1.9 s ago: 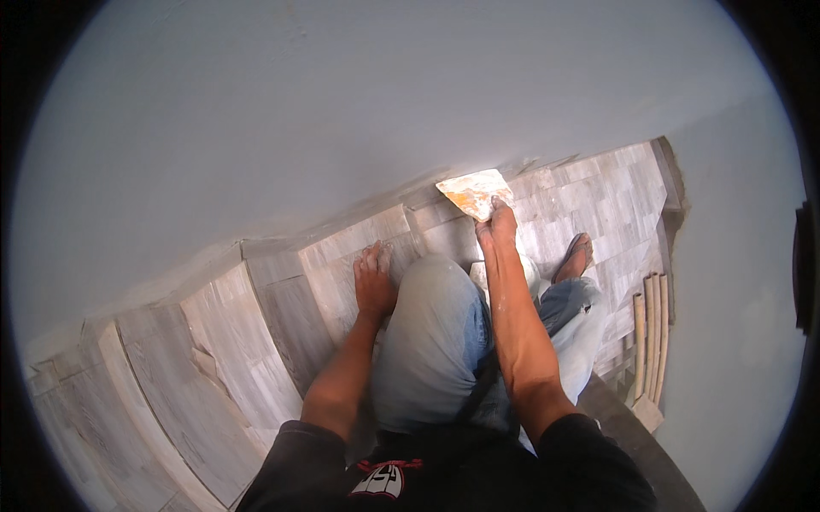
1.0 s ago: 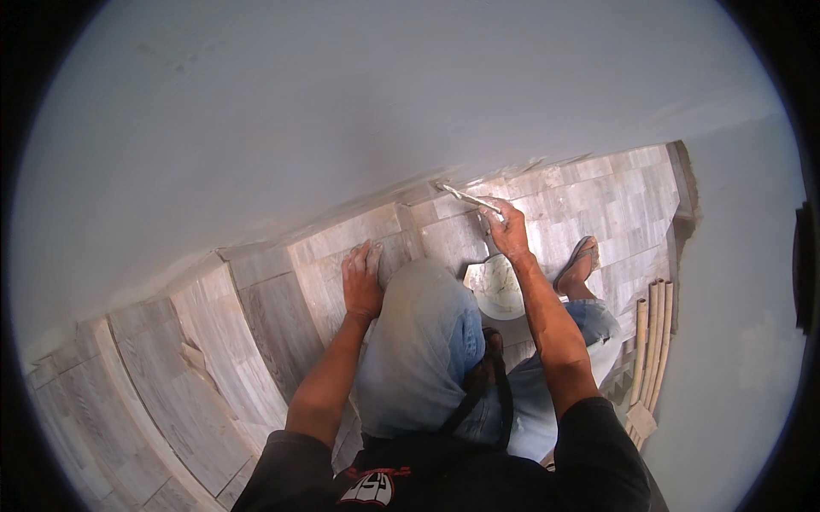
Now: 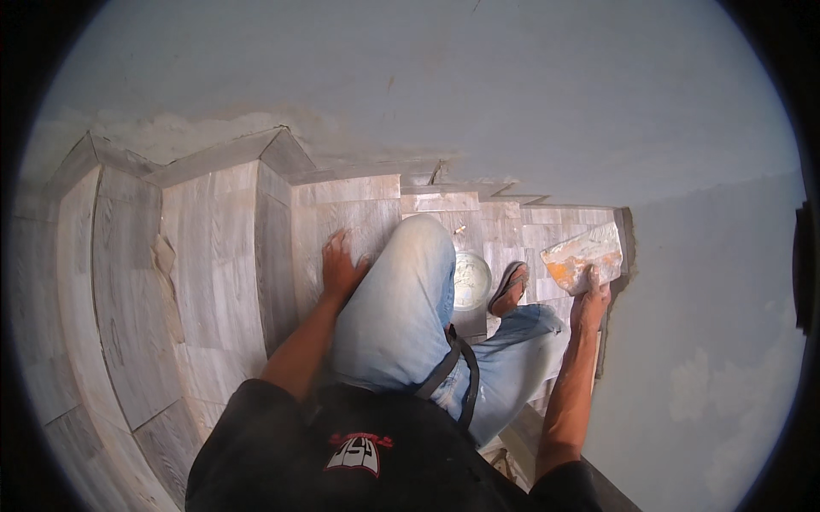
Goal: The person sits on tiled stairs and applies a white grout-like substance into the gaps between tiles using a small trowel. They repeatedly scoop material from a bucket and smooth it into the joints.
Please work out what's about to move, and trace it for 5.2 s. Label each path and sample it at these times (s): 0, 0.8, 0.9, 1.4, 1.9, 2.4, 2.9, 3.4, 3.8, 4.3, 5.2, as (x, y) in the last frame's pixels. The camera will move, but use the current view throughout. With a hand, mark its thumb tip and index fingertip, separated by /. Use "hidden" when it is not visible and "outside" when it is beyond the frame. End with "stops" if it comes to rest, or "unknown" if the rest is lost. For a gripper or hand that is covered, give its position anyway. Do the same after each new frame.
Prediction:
orange plastic putty scraper: (583, 257) (491, 190) (490, 196) (506, 219) (507, 193) (508, 169) (483, 162) (471, 141) (479, 148) (482, 163) (488, 170)
left hand: (366, 257)/(348, 233) (350, 299)/(331, 270) (348, 301)/(330, 270) (347, 297)/(328, 268) (331, 287)/(307, 266) (323, 284)/(294, 281) (315, 291)/(295, 292) stops
right hand: (597, 268)/(595, 262) (506, 185)/(505, 182) (503, 193)/(502, 190) (513, 213)/(508, 211) (518, 190)/(513, 188) (527, 177)/(517, 171) (507, 169)/(482, 181) (492, 151)/(468, 158) (502, 156)/(477, 164) (497, 171)/(474, 174) (503, 181)/(480, 180)

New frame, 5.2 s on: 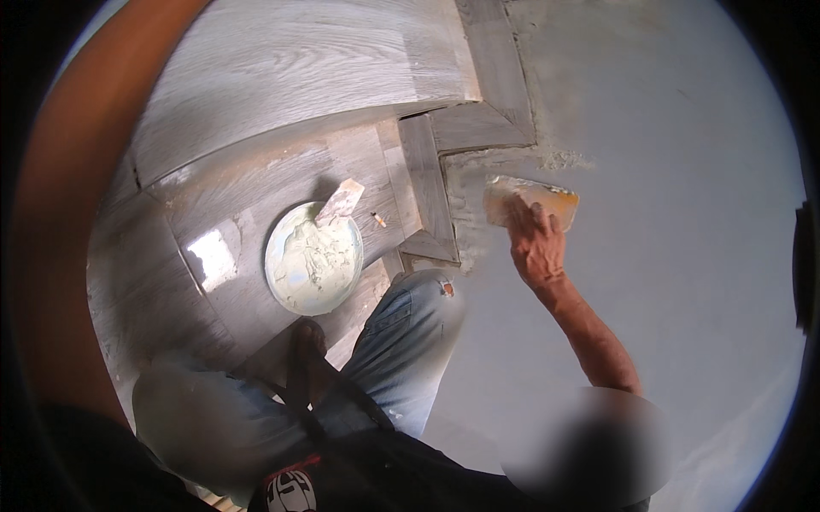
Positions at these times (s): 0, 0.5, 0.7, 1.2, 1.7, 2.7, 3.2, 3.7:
orange plastic putty scraper: (532, 204) (544, 206) (579, 183) (544, 196) (544, 212) (525, 210) (542, 206) (563, 196)
right hand: (520, 229)/(512, 201) (529, 229)/(526, 197) (566, 205)/(567, 172) (528, 217)/(519, 189) (533, 231)/(527, 203) (516, 232)/(503, 208) (529, 228)/(523, 197) (552, 220)/(545, 187)

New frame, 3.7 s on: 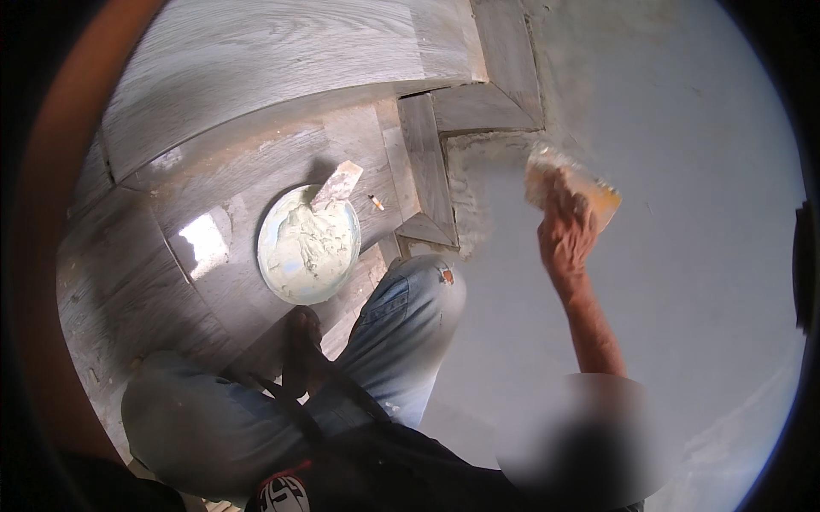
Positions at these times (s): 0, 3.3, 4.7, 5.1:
orange plastic putty scraper: (571, 188) (491, 165) (545, 161) (479, 190)
right hand: (559, 212)/(553, 177) (467, 191)/(464, 161) (546, 198)/(551, 171) (477, 205)/(475, 205)

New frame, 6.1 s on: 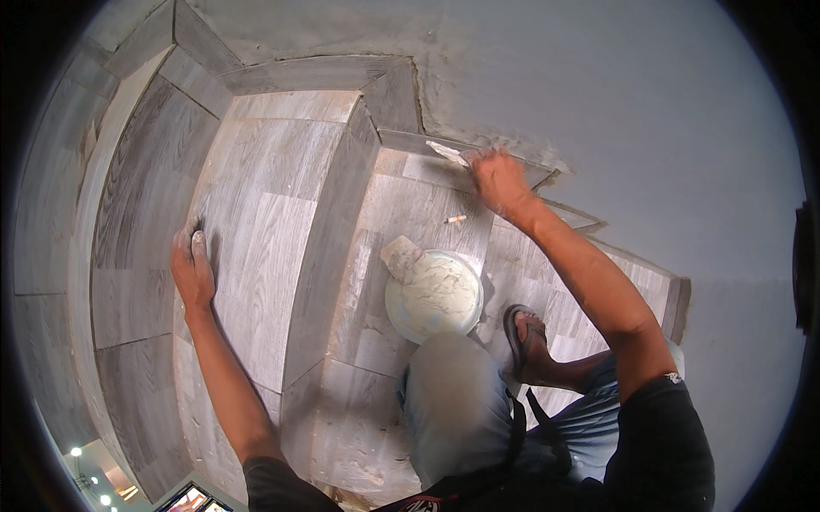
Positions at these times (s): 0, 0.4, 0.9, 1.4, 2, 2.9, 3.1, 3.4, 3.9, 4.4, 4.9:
orange plastic putty scraper: (450, 154) (451, 140) (460, 142) (483, 271) (479, 240) (560, 155) (559, 173) (578, 165) (587, 178) (558, 177) (540, 162)
left hand: (198, 235)/(196, 220) (197, 234)/(196, 219) (198, 234)/(198, 220) (199, 231)/(197, 217) (199, 232)/(194, 219) (198, 232)/(192, 218) (196, 234)/(188, 219) (194, 238)/(180, 228) stops
right hand: (479, 172)/(475, 161) (477, 150)/(477, 149) (486, 158)/(487, 154) (482, 260)/(491, 254) (506, 254)/(498, 238) (584, 171)/(578, 161) (587, 183)/(581, 173) (598, 184)/(590, 172) (605, 197)/(596, 182) (586, 187)/(579, 175) (569, 175)/(558, 163)

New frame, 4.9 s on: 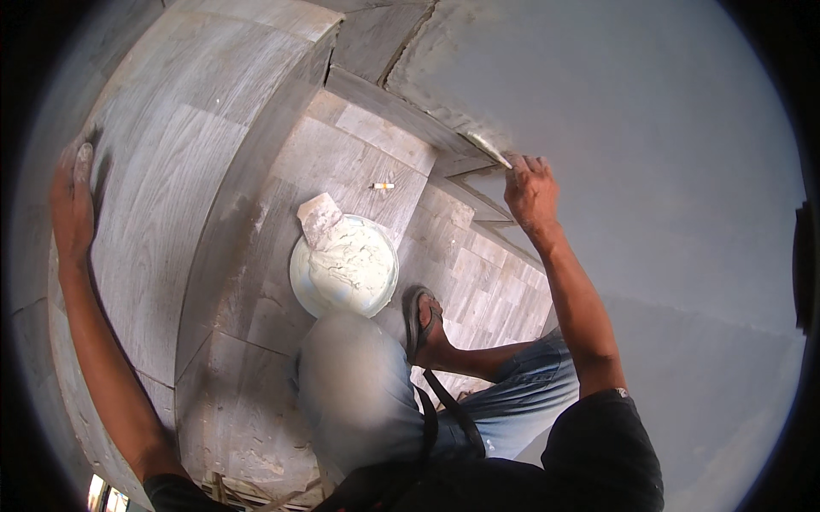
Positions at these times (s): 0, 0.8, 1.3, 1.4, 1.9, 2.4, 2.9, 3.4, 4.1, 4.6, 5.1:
orange plastic putty scraper: (489, 150) (479, 140) (476, 140) (460, 144) (450, 119) (446, 104) (422, 106) (407, 111) (410, 94) (431, 83) (417, 124)
right hand: (516, 171)/(508, 156) (504, 162)/(497, 147) (499, 166)/(491, 149) (493, 165)/(483, 146) (477, 143)/(468, 126) (473, 134)/(465, 118) (456, 131)/(448, 120) (442, 129)/(436, 117) (434, 119)/(432, 112) (453, 118)/(457, 108) (443, 153)/(440, 142)

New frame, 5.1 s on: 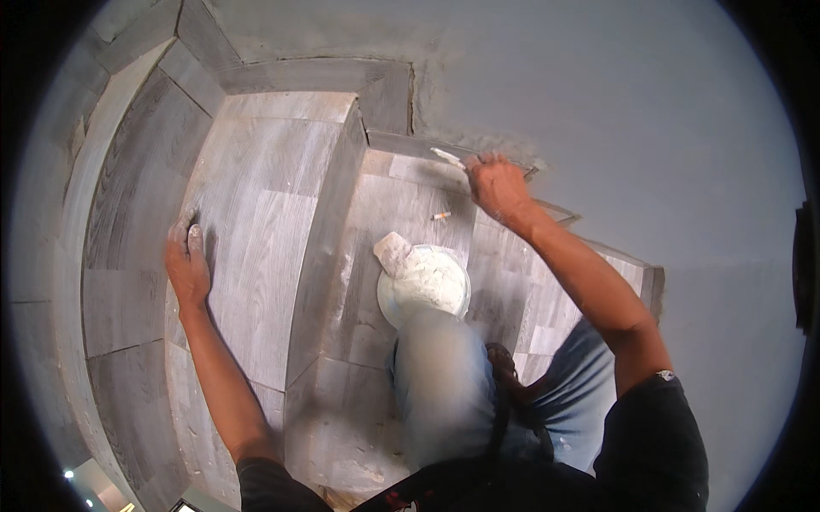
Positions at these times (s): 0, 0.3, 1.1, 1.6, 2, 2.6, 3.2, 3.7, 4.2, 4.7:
orange plastic putty scraper: (450, 157) (434, 153) (454, 139) (429, 131) (431, 138) (416, 149) (432, 142) (461, 144) (469, 129) (455, 110)
right hand: (478, 176)/(474, 167) (465, 178)/(454, 157) (476, 166)/(475, 151) (458, 149)/(455, 141) (454, 162)/(456, 154) (430, 179)/(430, 165) (449, 163)/(449, 154) (470, 151)/(470, 143) (491, 156)/(455, 143) (472, 144)/(439, 140)

